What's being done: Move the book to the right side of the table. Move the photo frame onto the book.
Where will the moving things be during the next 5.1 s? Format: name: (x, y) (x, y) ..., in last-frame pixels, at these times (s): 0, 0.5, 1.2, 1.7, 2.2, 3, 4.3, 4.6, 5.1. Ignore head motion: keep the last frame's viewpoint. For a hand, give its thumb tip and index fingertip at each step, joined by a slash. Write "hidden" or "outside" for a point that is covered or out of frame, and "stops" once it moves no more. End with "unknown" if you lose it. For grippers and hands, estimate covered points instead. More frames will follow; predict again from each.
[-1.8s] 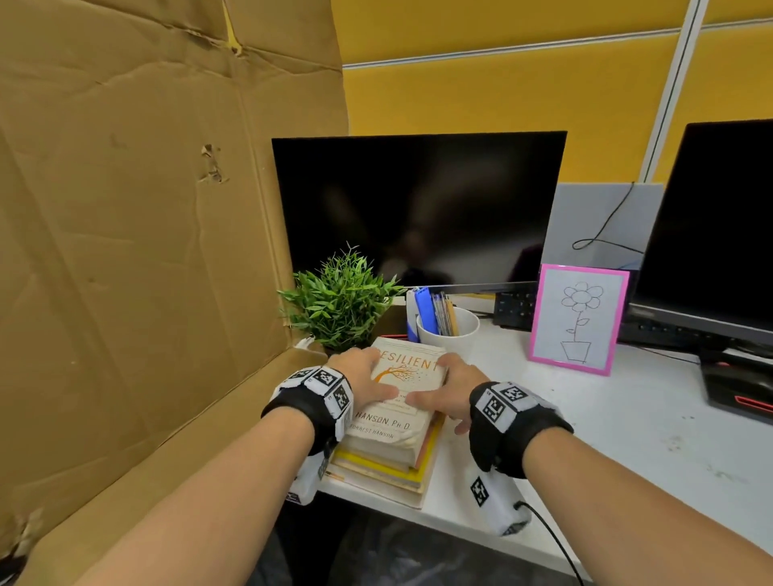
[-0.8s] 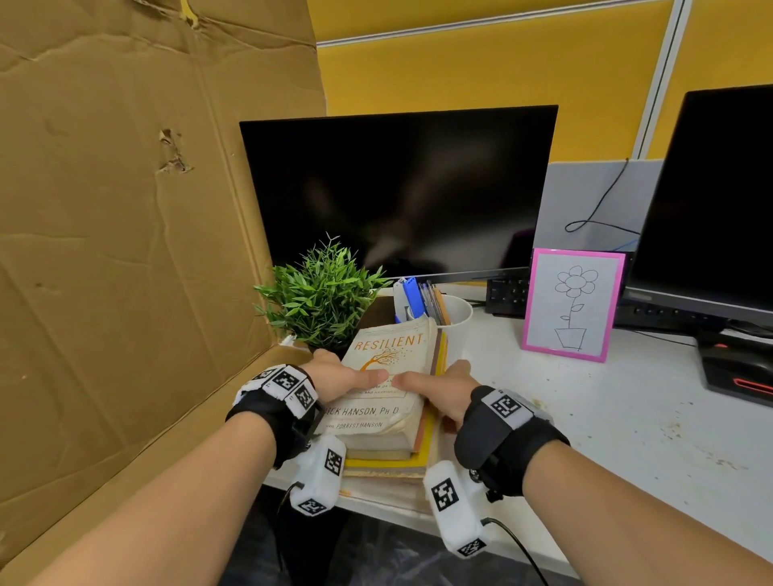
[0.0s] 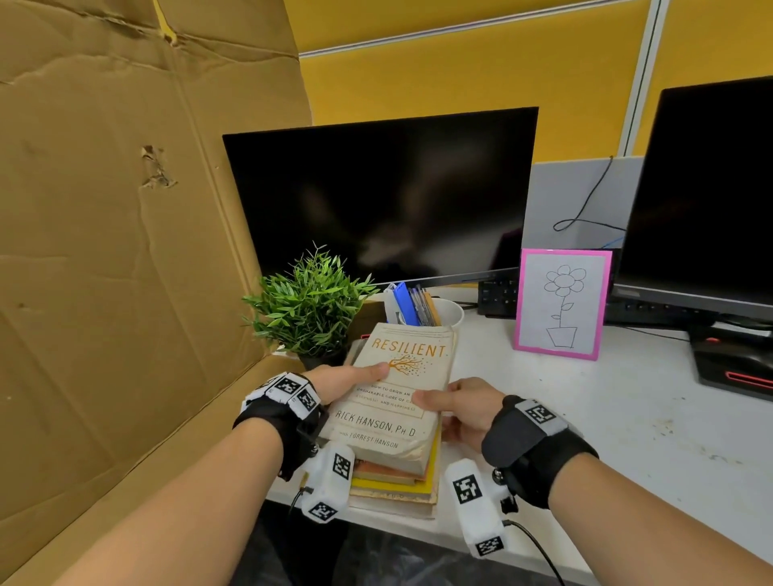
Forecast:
stack of books: (394, 405) (388, 391) (422, 356) (491, 310) outside outside outside stops
pink photo frame with flower drawing: (562, 303) (562, 303) (562, 303) (562, 303) (562, 303) (562, 303) (562, 303) (556, 297) (639, 281)
white pen holder with pens: (435, 314) (435, 314) (435, 314) (435, 314) (435, 314) (435, 314) (435, 314) (442, 314) (498, 312)
left hand: (397, 376)/(375, 392) (385, 373)/(374, 388) (414, 388)/(373, 325) (477, 340)/(434, 277) outside outside (473, 338)/(457, 323) (451, 331)/(448, 334) (493, 313)/(479, 296)
right hand: (411, 404)/(411, 395) (403, 391)/(422, 357) (444, 393)/(465, 321) (514, 354)/(516, 278) outside outside (580, 317)/(589, 318) (572, 315)/(575, 317) (660, 302)/(661, 299)

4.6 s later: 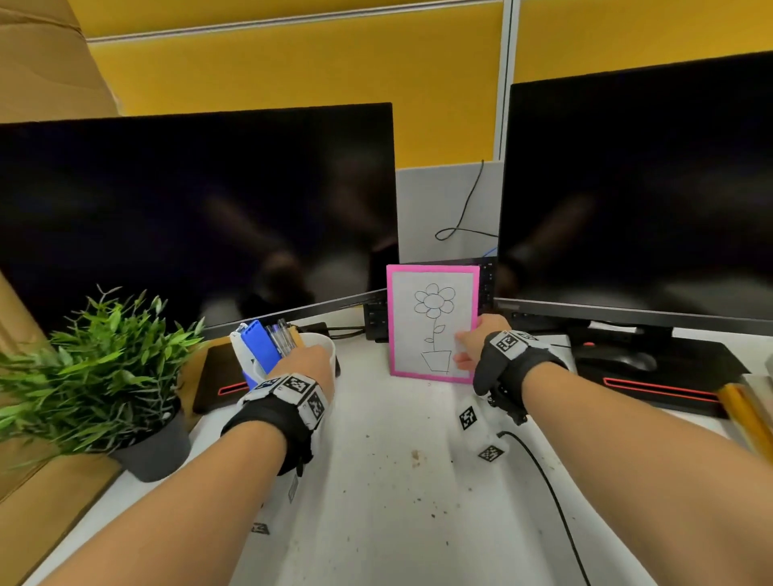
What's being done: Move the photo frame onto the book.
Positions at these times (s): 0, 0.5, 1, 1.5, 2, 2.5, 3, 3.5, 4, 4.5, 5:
pink photo frame with flower drawing: (432, 323) (506, 302) (637, 338) (686, 362) (668, 423) (655, 486) (653, 487) (695, 376) outside outside outside
white pen holder with pens: (302, 359) (356, 354) (474, 363) (544, 372) (532, 362) (533, 349) (519, 345) stops
left hand: (320, 376)/(318, 379) (362, 351)/(349, 329) (484, 362)/(466, 340) (550, 378)/(539, 369) (535, 365)/(526, 359) (532, 356)/(527, 356) (612, 424)/(588, 400) (615, 327)/(630, 319) (756, 348)/(733, 341) outside outside
right hand: (457, 336)/(460, 337) (536, 317)/(536, 314) (663, 354)/(664, 354) (708, 390)/(709, 393) (709, 343)/(737, 332) (653, 420)/(679, 407) (666, 423)/(676, 407) (749, 326)/(738, 310) outside outside outside

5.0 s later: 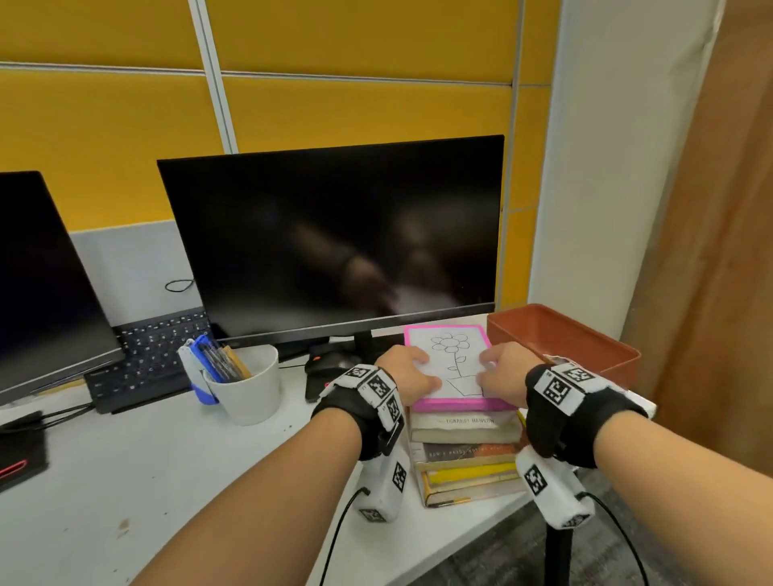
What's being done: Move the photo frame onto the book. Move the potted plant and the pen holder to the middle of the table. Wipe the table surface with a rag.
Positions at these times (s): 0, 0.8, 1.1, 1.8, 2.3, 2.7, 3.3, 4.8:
white pen holder with pens: (244, 383) (244, 383) (244, 383) (244, 383) (214, 389) (248, 388) (249, 387) (247, 380)
green potted plant: outside outside outside outside (33, 354) (146, 341) (165, 351) (163, 345)
left hand: (437, 379)/(424, 357) outside outside outside (21, 412)/outside (163, 371)/(112, 356) (193, 383)/(154, 387) (475, 403)/(450, 381)
right hand: (481, 376)/(484, 368) (70, 471)/(82, 461) outside outside (150, 391)/(161, 383) (229, 391)/(252, 381) (237, 388)/(257, 376) (566, 389)/(553, 390)

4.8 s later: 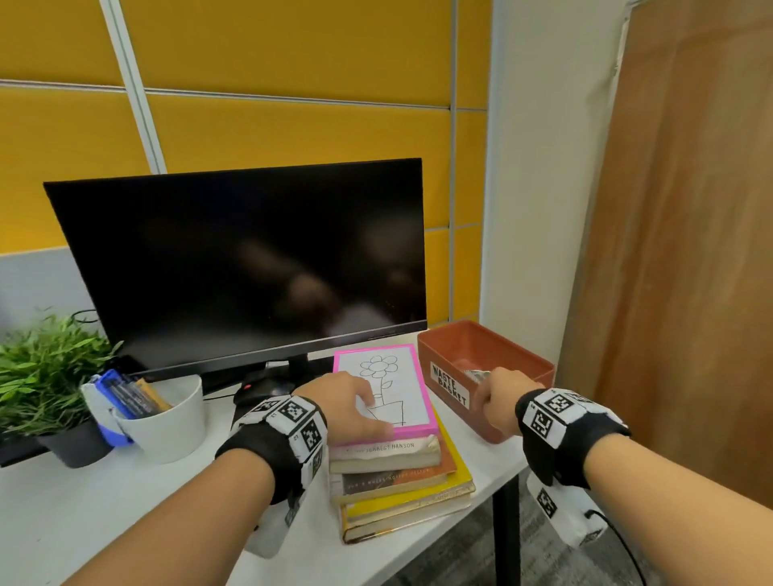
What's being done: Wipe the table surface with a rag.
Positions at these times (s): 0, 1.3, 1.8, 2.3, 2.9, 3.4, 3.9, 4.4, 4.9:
crumpled gray-white rag: (478, 376) (482, 364) (351, 303) (258, 478) (238, 475) outside (190, 575) outside (161, 493)
left hand: (394, 427)/(374, 404) (403, 365)/(390, 364) (285, 410)/(265, 419) (98, 585)/(85, 575) outside outside outside outside outside
right hand: (486, 405)/(477, 406) (466, 353)/(474, 352) (343, 287)/(357, 282) (259, 447)/(262, 433) (237, 467)/(250, 426) outside outside/(193, 557) outside/(133, 577) (159, 508)/(151, 485)

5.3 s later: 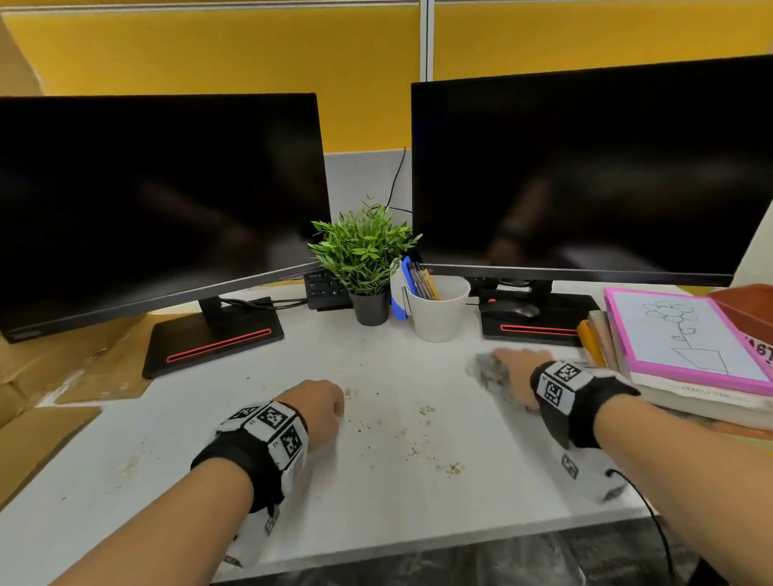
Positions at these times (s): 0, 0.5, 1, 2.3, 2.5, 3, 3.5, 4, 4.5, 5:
crumpled gray-white rag: (493, 375) (513, 412) (473, 423) (418, 367) (366, 426) (341, 403) (331, 369) (323, 344) (323, 365) (264, 364)
left hand: (317, 414)/(340, 409) (328, 434)/(338, 430) (315, 437)/(328, 434) (270, 432)/(272, 409) (284, 409)/(284, 389) (270, 404)/(275, 400) (235, 401)/(226, 386) (234, 411)/(222, 410) (203, 390)/(190, 393) (198, 368)/(184, 351)
right hand: (500, 390)/(487, 362) (525, 439)/(510, 395) (493, 461)/(473, 403) (428, 378)/(417, 362) (380, 432)/(366, 413) (362, 414)/(348, 394) (332, 376)/(329, 364) (336, 345)/(297, 357) (334, 350)/(310, 349) (274, 373)/(259, 369)

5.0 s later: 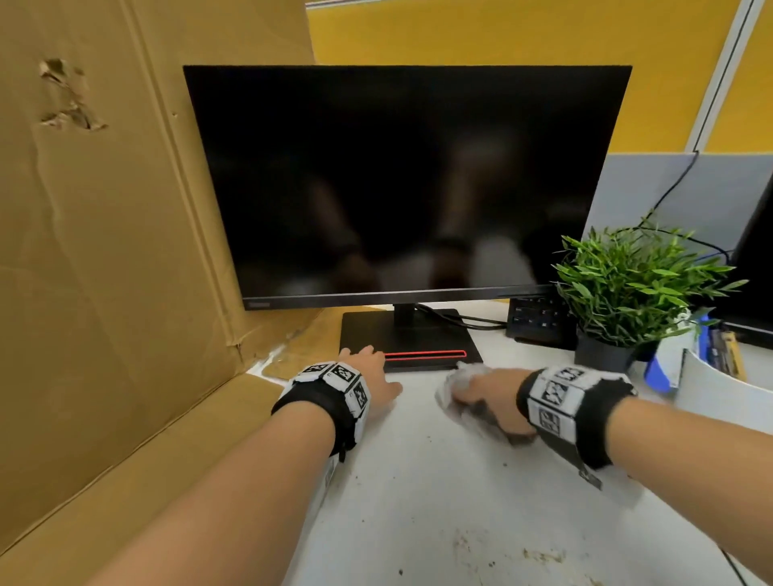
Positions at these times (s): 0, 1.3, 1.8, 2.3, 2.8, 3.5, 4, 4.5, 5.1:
crumpled gray-white rag: (467, 396) (416, 433) (353, 402) (364, 395) (396, 484) (530, 470) (561, 443) (522, 389) (454, 389)
left hand: (398, 380)/(380, 354) (325, 397)/(331, 394) (266, 427)/(275, 423) (250, 422)/(262, 424) (276, 439)/(284, 424) (355, 457)/(354, 418) (429, 427)/(430, 389) (395, 391)/(394, 368) (349, 379)/(354, 364)
right hand: (483, 414)/(458, 400) (447, 464)/(411, 424) (369, 404)/(345, 390) (373, 388)/(343, 384) (405, 446)/(352, 459) (564, 494)/(521, 464) (588, 481)/(560, 448) (528, 395)/(531, 391) (455, 382)/(458, 383)

